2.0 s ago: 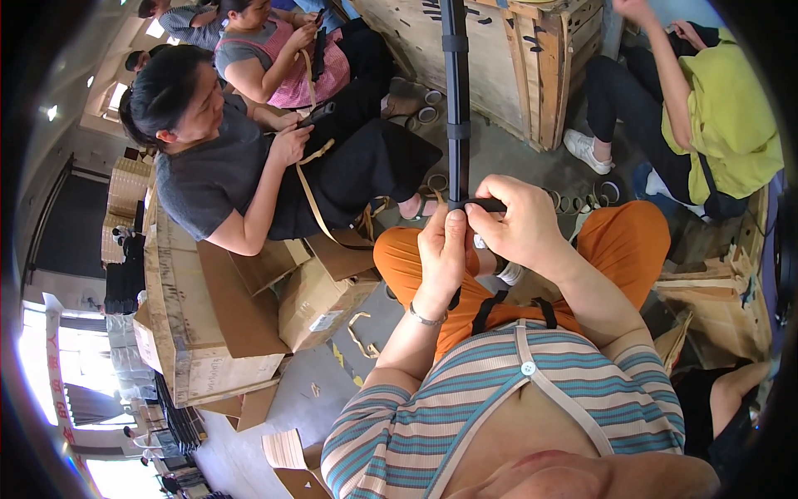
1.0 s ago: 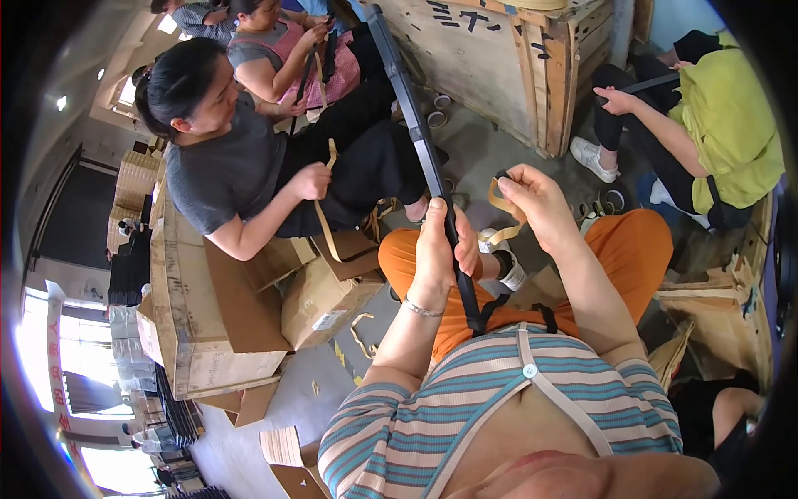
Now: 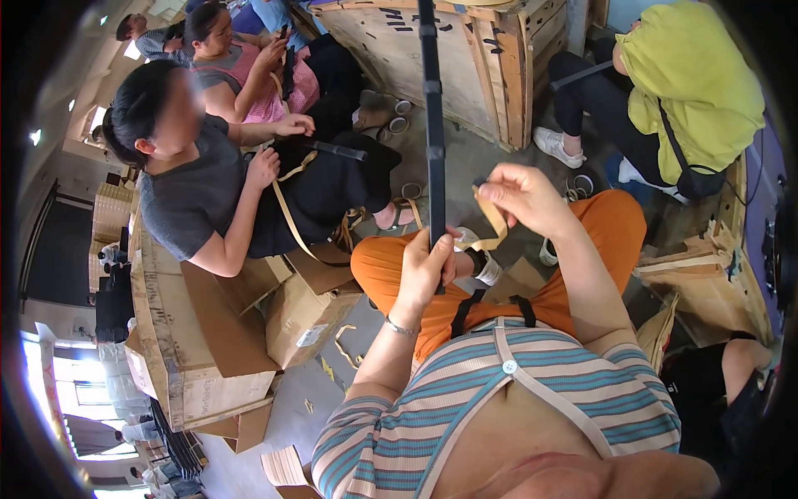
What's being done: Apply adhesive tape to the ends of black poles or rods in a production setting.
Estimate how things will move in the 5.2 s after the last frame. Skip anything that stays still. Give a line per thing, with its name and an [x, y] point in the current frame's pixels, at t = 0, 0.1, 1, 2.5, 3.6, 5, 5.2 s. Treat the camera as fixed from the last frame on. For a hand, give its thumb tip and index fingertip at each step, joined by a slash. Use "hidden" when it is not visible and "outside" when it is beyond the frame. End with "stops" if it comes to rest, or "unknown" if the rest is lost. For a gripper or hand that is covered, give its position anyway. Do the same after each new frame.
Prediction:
black rod with foam tape bands: [435, 143] [427, 140] [447, 157] [458, 152] [453, 141] [434, 143] [417, 147]
black foam tape strip with tan backing: [486, 202] [478, 215] [466, 205] [467, 207] [469, 198] [470, 210] [469, 214]
left hand: [447, 233]/[455, 236] [451, 219]/[457, 217] [426, 214]/[461, 224] [439, 220]/[469, 229] [452, 223]/[463, 222] [419, 222]/[447, 236] [440, 225]/[446, 207]
right hand: [482, 187]/[488, 199] [475, 207]/[484, 218] [466, 202]/[478, 212] [460, 205]/[474, 215] [452, 202]/[457, 206] [475, 211]/[493, 216] [475, 217]/[496, 221]

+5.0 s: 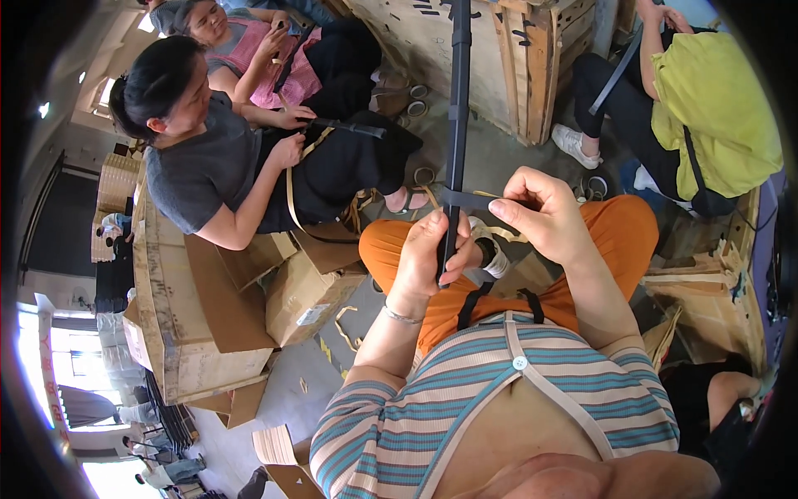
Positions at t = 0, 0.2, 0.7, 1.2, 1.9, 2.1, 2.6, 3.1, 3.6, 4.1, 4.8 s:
black rod with foam tape bands: [458, 131] [439, 134] [449, 137] [465, 135] [455, 132] [463, 136] [401, 125] [431, 103] outside outside outside
black foam tape strip with tan backing: [490, 203] [488, 208] [486, 213] [490, 214] [490, 207] [491, 208] [530, 230] [536, 227] [531, 185] stops
left hand: [436, 212]/[463, 228] [457, 216]/[464, 197] [449, 228]/[466, 193] [454, 213]/[477, 196] [457, 207]/[461, 188] [464, 212]/[464, 192] [406, 200]/[450, 191] [440, 167]/[449, 174] [425, 17]/[441, 35] outside outside
right hand: [495, 205]/[512, 212] [495, 212]/[515, 218] [491, 215]/[515, 218] [496, 215]/[515, 216] [477, 210]/[483, 204] [480, 211]/[489, 207] [524, 200]/[529, 206] [521, 196]/[526, 199] [529, 181]/[526, 174] [527, 186]/[523, 183] [524, 189]/[520, 185]

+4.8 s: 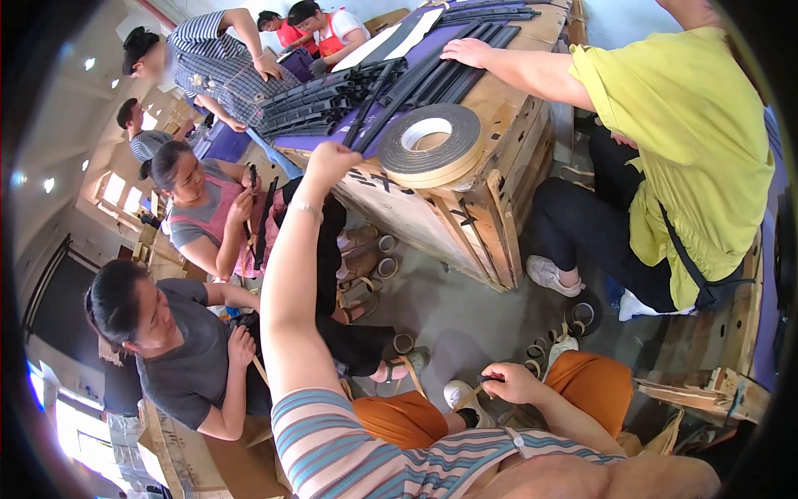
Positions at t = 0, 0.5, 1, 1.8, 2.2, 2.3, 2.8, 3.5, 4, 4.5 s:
long black rod: [409, 85] [389, 118] [310, 300] [316, 424] [310, 430] [308, 446] [308, 435] [382, 483] [397, 484] [404, 483]
black foam tape strip with tan backing: [489, 380] [485, 381] [457, 389] [408, 465] [399, 464] [408, 468] outside [431, 487] [416, 484] [415, 472]
left hand: [356, 157]/[348, 161] [375, 178]/[365, 184] [374, 394]/[368, 394] [408, 469]/[407, 464] [404, 472]/[403, 468] [373, 474]/[395, 465] [393, 459]/[396, 466] [387, 487]/[411, 485] [409, 487]/[419, 481] [413, 486]/[420, 481]
right hand: [486, 385]/[484, 376] [483, 382]/[481, 378] [458, 399]/[455, 387] [426, 459]/[423, 422] [401, 476]/[407, 470] [409, 475]/[418, 472] outside [437, 494]/[451, 487] [417, 489]/[437, 488] [412, 476]/[440, 478]

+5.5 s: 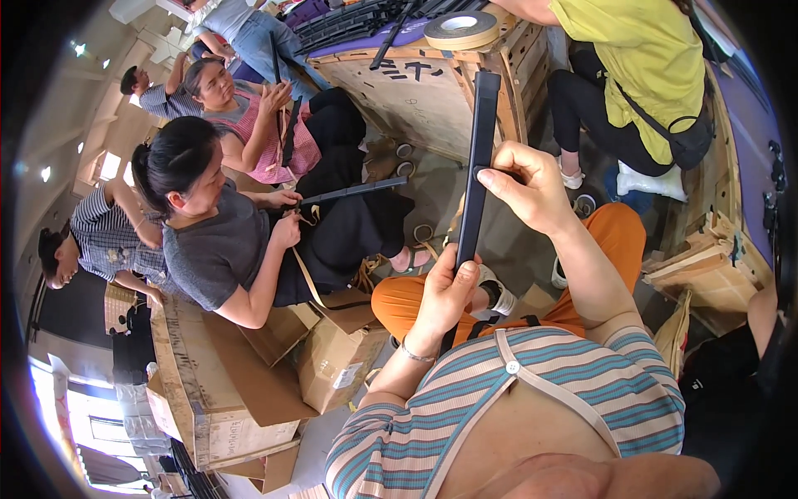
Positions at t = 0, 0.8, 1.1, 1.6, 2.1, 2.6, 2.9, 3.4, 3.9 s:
long black rod: [470, 221] [453, 227] [437, 234] [436, 236] [421, 240] [422, 242] [434, 248] [421, 264] [412, 275]
black foam tape strip with tan backing: [485, 175] [484, 182] [476, 187] [473, 190] [466, 201] [463, 207] [461, 220] [446, 244] [442, 258]
left hand: [473, 261]/[478, 262] [470, 251]/[459, 252] [441, 255]/[447, 253] [430, 258]/[452, 249] [410, 260]/[433, 255] [408, 267]/[439, 271] [428, 259]/[451, 255] [427, 259]/[432, 244] [404, 267]/[419, 252]
right hand: [483, 176]/[505, 186] [480, 179]/[491, 187] [481, 188]/[494, 193] [478, 193]/[491, 193] [471, 199]/[495, 201] [469, 206]/[489, 203] [465, 220]/[462, 187] [442, 252]/[450, 243] [428, 259]/[437, 255]

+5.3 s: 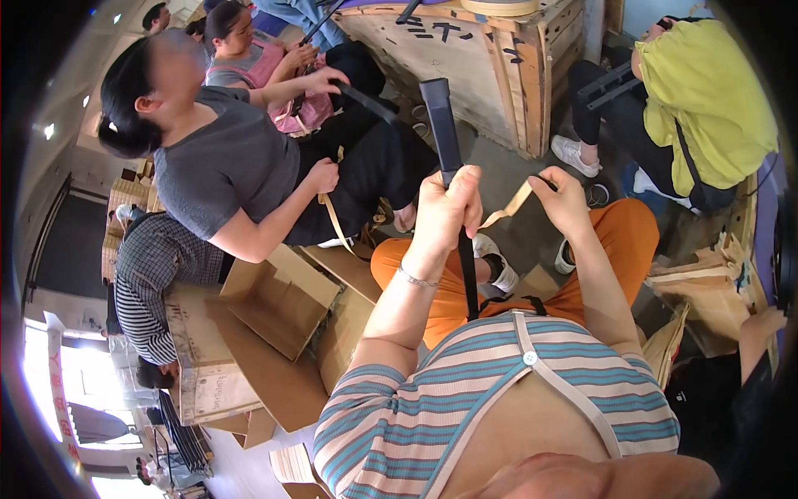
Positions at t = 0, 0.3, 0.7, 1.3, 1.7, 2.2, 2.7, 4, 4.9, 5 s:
long black rod: [456, 200] [469, 208] [459, 200] [477, 198] [483, 202] [487, 198] [489, 194] [489, 193] [483, 186] [485, 185]
black foam tape strip with tan backing: [530, 186] [519, 174] [500, 196] [502, 217] [504, 214] [503, 203] [504, 198] [504, 197] stops
left hand: [475, 168]/[474, 195] [482, 198]/[482, 210] [472, 196]/[483, 196] [486, 220]/[493, 215] [482, 235]/[496, 234] [487, 231]/[500, 232] [489, 228]/[502, 230] [490, 228]/[503, 229] [489, 222]/[484, 220] [487, 218]/[480, 215]
right hand: [533, 178]/[537, 181] [528, 181]/[523, 178] [511, 208]/[503, 202] [516, 224]/[507, 203] [506, 208]/[508, 208] [497, 199]/[505, 197] [496, 196]/[506, 196] [495, 194]/[503, 195] [502, 196]/[514, 197] [505, 191]/[519, 196]

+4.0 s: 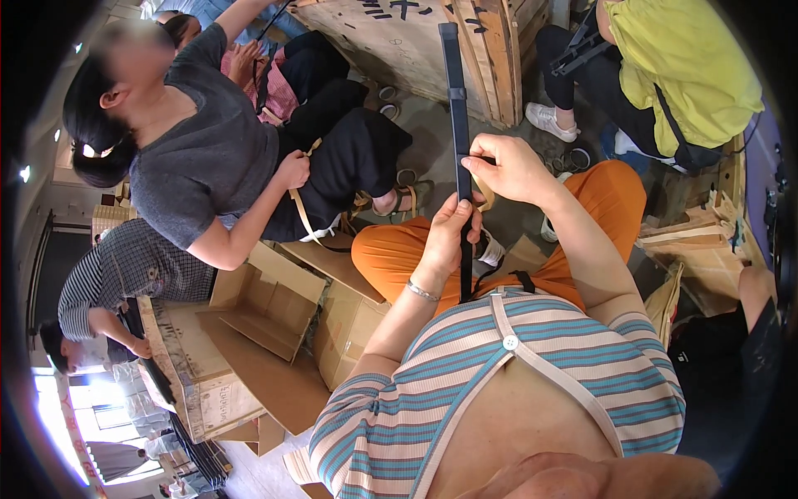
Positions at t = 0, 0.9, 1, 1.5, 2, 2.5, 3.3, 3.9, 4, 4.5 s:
long black rod: [463, 162] [455, 154] [457, 153] [446, 152] [441, 150] [445, 147] [447, 149] [444, 162] [445, 164] [449, 168]
black foam tape strip with tan backing: [478, 163] [474, 161] [471, 159] [460, 159] [455, 157] [473, 158] [475, 153] [477, 167] stops
left hand: [467, 198]/[481, 198] [465, 191]/[459, 189] [462, 187]/[455, 185] [447, 187]/[430, 184] [439, 182]/[423, 180] [448, 182]/[431, 181] [435, 172]/[459, 180] [440, 179]/[457, 186] [440, 178]/[459, 188] [436, 173]/[457, 181]
right hand: [468, 162]/[477, 162] [475, 161]/[488, 162] [477, 156]/[493, 159] [467, 163]/[487, 166] [454, 160]/[445, 156] [467, 173]/[474, 168] [474, 153]/[494, 159] [480, 167]/[509, 166] stops

